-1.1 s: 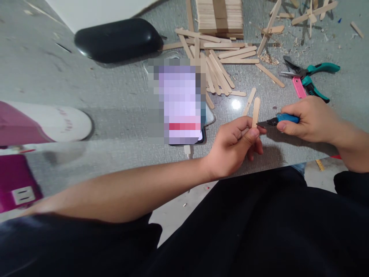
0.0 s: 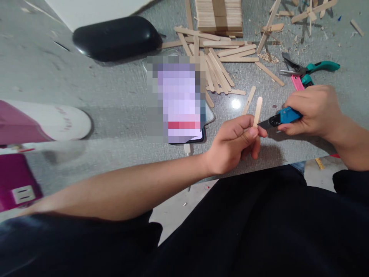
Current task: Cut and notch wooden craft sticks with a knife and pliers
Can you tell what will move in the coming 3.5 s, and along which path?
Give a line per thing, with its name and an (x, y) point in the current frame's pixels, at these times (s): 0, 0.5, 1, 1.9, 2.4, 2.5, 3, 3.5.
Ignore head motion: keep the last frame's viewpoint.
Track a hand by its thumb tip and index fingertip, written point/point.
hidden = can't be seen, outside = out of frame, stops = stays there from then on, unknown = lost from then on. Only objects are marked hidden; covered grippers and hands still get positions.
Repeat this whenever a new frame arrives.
blue utility knife: (289, 115) (289, 116) (289, 119) (286, 120) (292, 109) (296, 100) (297, 109) hidden
wooden craft stick: (257, 118) (257, 118) (257, 118) (260, 119) (256, 112) (255, 110) (264, 123) (270, 127)
left hand: (269, 126)/(261, 138) (272, 126)/(261, 137) (273, 127)/(262, 138) (275, 131)/(261, 141) (269, 122)/(262, 125) (267, 123)/(263, 122) (267, 138)/(258, 105) (265, 138)/(264, 133)
right hand: (268, 129)/(293, 118) (269, 128)/(296, 116) (272, 129)/(294, 125) (268, 131)/(293, 122) (273, 119)/(302, 113) (277, 112)/(303, 111) (274, 119)/(279, 108) unknown

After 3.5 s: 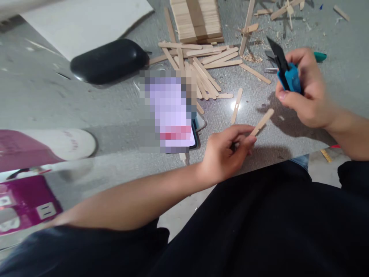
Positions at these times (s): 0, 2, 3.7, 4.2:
left hand: (256, 138)/(256, 132) (263, 167)/(263, 126) (264, 170)/(264, 125) (263, 171)/(263, 125)

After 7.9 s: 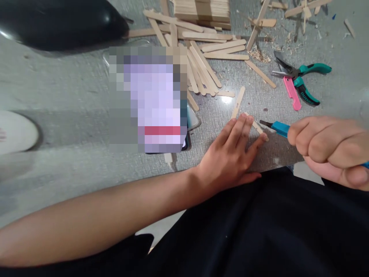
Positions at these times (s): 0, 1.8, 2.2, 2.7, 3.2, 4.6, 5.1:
blue utility knife: (306, 137) (297, 149) (298, 142) (300, 139) (303, 136) (294, 144) (292, 143)
right hand: (353, 214)/(334, 174) (306, 182)/(339, 176) (336, 178)/(337, 173) unknown

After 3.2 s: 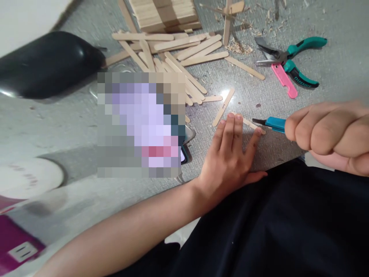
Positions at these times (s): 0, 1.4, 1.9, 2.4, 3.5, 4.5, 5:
blue utility knife: (300, 129) (293, 138) (291, 137) (292, 134) (308, 131) (305, 125) (297, 134)
wooden craft stick: (251, 125) (250, 124) (251, 128) (250, 128) (253, 125) (252, 132) (252, 127)
left hand: (269, 173)/(259, 127) (271, 175)/(260, 129) (270, 173)/(260, 129) (271, 174)/(259, 130) (264, 171)/(258, 128) (269, 167)/(257, 144) (267, 166)/(255, 137)
right hand: (357, 180)/(346, 159) (331, 182)/(341, 170) (326, 178)/(350, 172) (333, 176)/(344, 161) outside/(360, 171) (365, 238)/(336, 169) (340, 172)/(343, 165)

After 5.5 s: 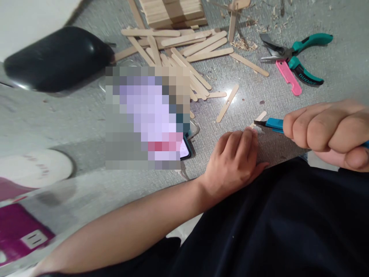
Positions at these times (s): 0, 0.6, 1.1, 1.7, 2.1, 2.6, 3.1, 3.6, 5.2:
blue utility knife: (301, 129) (299, 132) (301, 142) (298, 132) (298, 120) (297, 97) (301, 89) (306, 101) (303, 115)
right hand: (349, 170)/(348, 164) (358, 163)/(349, 160) (336, 184)/(343, 173) (336, 158)/(349, 172) (352, 119)/(356, 138) (285, 55)/(339, 81) (303, 55)/(324, 74) (332, 81)/(348, 89) (318, 129)/(345, 120)

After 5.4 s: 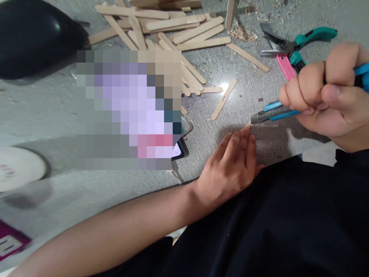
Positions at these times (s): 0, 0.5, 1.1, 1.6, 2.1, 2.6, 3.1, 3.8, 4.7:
blue utility knife: (306, 100) (311, 99) (311, 112) (319, 112) (329, 108) (326, 107) (337, 116) (343, 107) (328, 111)
wooden craft stick: (250, 123) (251, 123) (251, 122) (252, 125) (251, 128) (251, 128) (251, 128) (257, 127) (260, 123)
left hand: (263, 160)/(253, 137) (264, 159)/(253, 137) (263, 162)/(257, 138) (242, 138)/(252, 131) (242, 135)/(246, 137) (240, 136)/(244, 142) (232, 132)/(246, 130) (252, 149)/(262, 140) (255, 151)/(263, 134)

